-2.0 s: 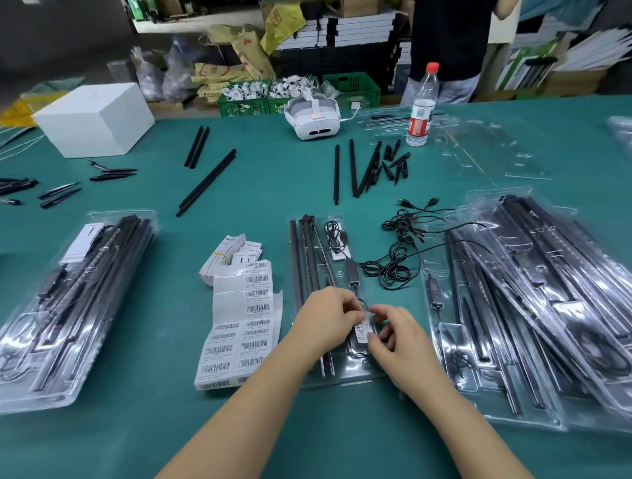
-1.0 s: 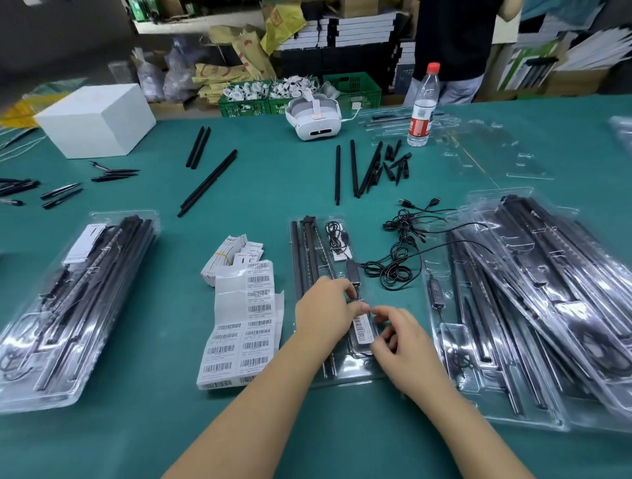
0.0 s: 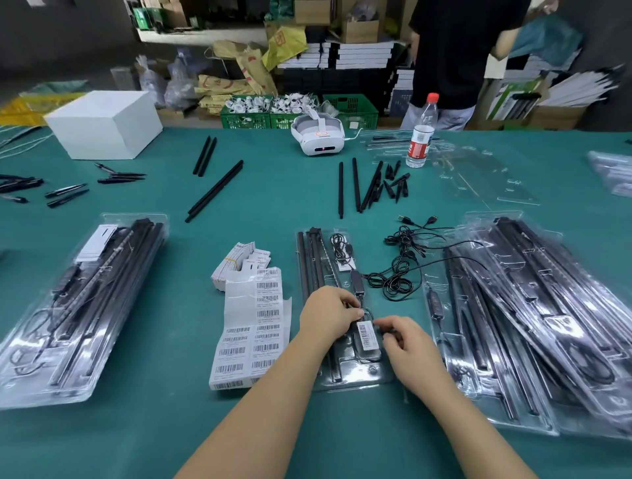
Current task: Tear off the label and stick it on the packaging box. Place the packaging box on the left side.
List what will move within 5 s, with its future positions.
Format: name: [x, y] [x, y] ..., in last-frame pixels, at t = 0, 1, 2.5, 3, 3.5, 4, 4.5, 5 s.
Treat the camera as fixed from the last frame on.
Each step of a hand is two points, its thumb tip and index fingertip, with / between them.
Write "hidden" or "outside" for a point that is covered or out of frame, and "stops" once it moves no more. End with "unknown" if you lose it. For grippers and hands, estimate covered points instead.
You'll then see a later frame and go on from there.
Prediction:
clear blister pack of black rods: [339, 304] [287, 287] [98, 294] [66, 291] [56, 295] [67, 290] stops
left hand: [361, 307]/[360, 305] [267, 268]/[271, 276] [38, 291]/[44, 279] [149, 291]/[109, 250] [139, 279]/[116, 236] [182, 282]/[163, 265] [177, 266]/[160, 256] [329, 303]/[329, 281]
right hand: [388, 334]/[372, 324] [324, 294]/[306, 295] [353, 330]/[357, 318] [353, 330]/[356, 317] [353, 330]/[356, 317] [353, 332]/[356, 319] [352, 329]/[355, 316] [379, 300]/[376, 298]

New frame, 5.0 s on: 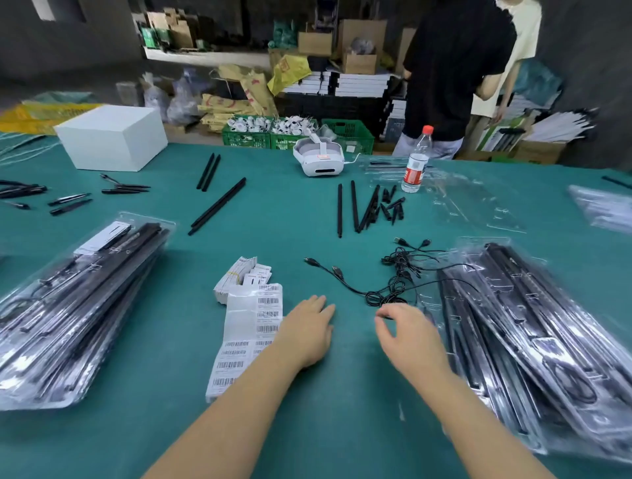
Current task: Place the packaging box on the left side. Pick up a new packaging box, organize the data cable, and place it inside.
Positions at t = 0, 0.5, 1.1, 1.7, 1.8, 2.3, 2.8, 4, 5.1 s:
clear blister pack of black rods: [533, 331] [545, 335] [486, 281] [427, 266] [426, 270] [397, 361] [374, 363] stops
black USB data cable: [403, 259] [403, 259] [400, 247] [325, 212] [318, 209] [286, 241] [297, 264] [336, 277] [344, 283]
left hand: [329, 319]/[329, 297] [324, 312]/[329, 318] [324, 309]/[331, 312] [316, 238]/[327, 248] [310, 232]/[320, 239] [265, 236]/[271, 247] [279, 255]/[280, 265] [327, 284]/[340, 272] [315, 295]/[315, 296]
right hand: [378, 317]/[375, 315] [482, 311]/[505, 276] [447, 261]/[442, 224] [417, 239]/[418, 191] [416, 245]/[419, 198] [344, 350]/[346, 298] [314, 281]/[314, 256] [336, 273]/[331, 277] [343, 277]/[341, 276]

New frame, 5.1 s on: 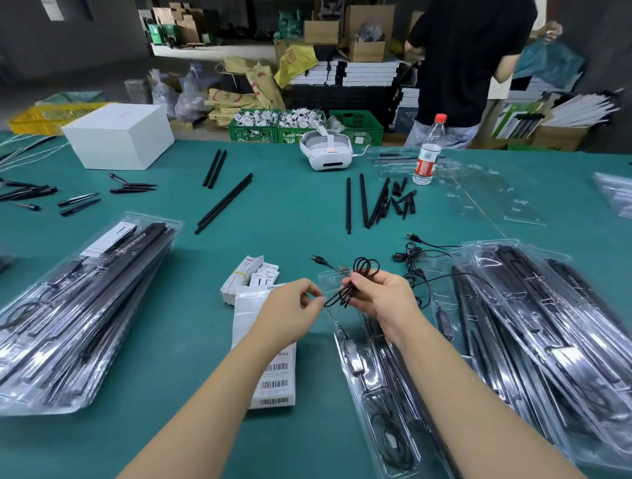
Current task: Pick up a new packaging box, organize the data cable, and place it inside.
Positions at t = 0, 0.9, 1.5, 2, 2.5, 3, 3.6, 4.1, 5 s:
black USB data cable: [353, 281] [342, 282] [326, 262] [307, 268] [327, 292] [320, 303] [318, 290] [332, 309] [337, 306]
left hand: [323, 297]/[323, 297] [341, 295]/[331, 282] [315, 272]/[316, 269] [297, 280]/[302, 285] [320, 302]/[324, 298] [313, 311]/[314, 312] [317, 300]/[314, 313] [344, 310]/[332, 320] [323, 327]/[329, 327]
right hand: [351, 277]/[350, 276] [340, 277]/[329, 284] [328, 277]/[316, 262] [313, 300]/[315, 303] [326, 303]/[322, 302] [322, 316]/[337, 287] [338, 313]/[350, 286] [337, 315]/[348, 289] [332, 317]/[342, 292]

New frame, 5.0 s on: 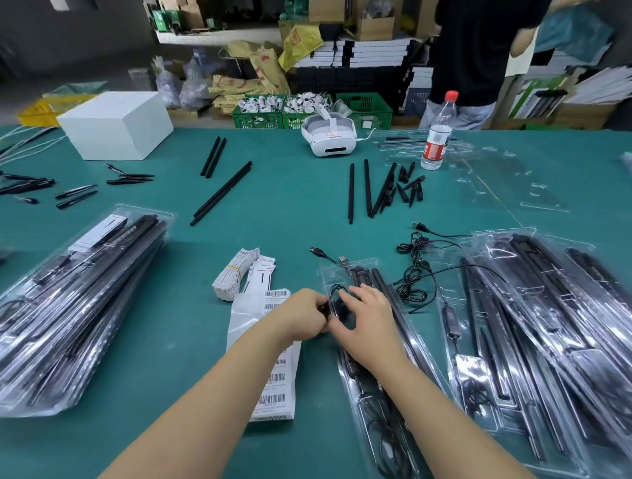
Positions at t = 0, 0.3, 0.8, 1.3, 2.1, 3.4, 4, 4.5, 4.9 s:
left hand: [319, 324]/[326, 324] [324, 314]/[323, 318] [326, 310]/[326, 310] [325, 311]/[326, 310] [310, 322]/[327, 315] [325, 304]/[323, 296] [322, 316]/[333, 303] [327, 325]/[337, 307] [320, 318]/[342, 310]
right hand: [330, 314]/[340, 286] [334, 311]/[341, 287] [329, 327]/[341, 290] [336, 317]/[342, 285] [333, 322]/[338, 287] stops

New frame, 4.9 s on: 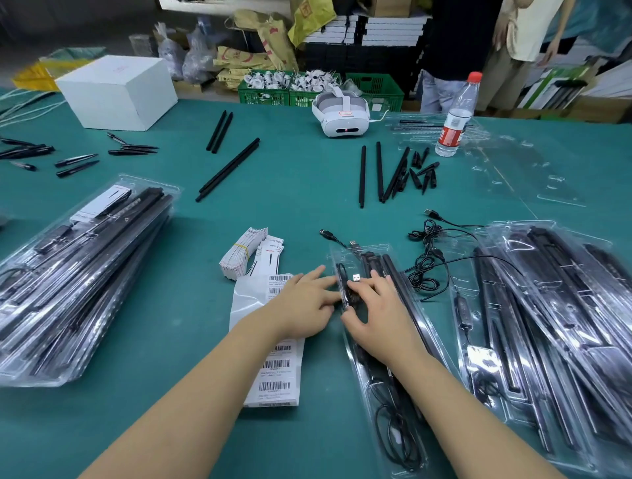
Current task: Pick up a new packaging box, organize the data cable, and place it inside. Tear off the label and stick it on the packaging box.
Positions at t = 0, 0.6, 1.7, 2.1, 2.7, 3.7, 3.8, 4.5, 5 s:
small white paper label: hidden [268, 257] [264, 244] [292, 209] [327, 292] [331, 282] [332, 283] [328, 279] [323, 274]
left hand: [330, 302]/[351, 295] [319, 299]/[339, 276] [270, 270]/[263, 261] [285, 206]/[286, 209] [316, 284]/[319, 285] [324, 277]/[327, 274] [325, 278]/[330, 273] [337, 277]/[338, 269] [325, 268]/[329, 261]
right hand: [347, 308]/[350, 283] [337, 316]/[348, 288] [335, 310]/[346, 281] [343, 307]/[349, 282] [348, 306]/[351, 283] [349, 304]/[353, 279] [350, 304]/[353, 279] [345, 308]/[351, 279] [350, 304]/[353, 278]

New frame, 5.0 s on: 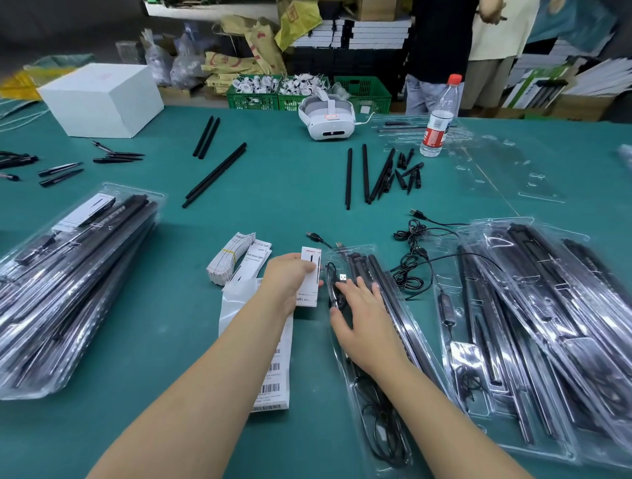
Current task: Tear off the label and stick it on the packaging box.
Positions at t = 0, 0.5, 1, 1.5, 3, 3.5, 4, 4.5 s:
small white paper label: [309, 277] [316, 279] [323, 275] [320, 281] [325, 284] [333, 285] [312, 277] [312, 265]
left hand: [311, 270]/[315, 263] [314, 276]/[322, 269] [325, 269]/[329, 269] [328, 275]/[330, 273] [316, 273]/[313, 271] [321, 275]/[328, 272] [314, 272]/[325, 264] [311, 263]/[320, 258]

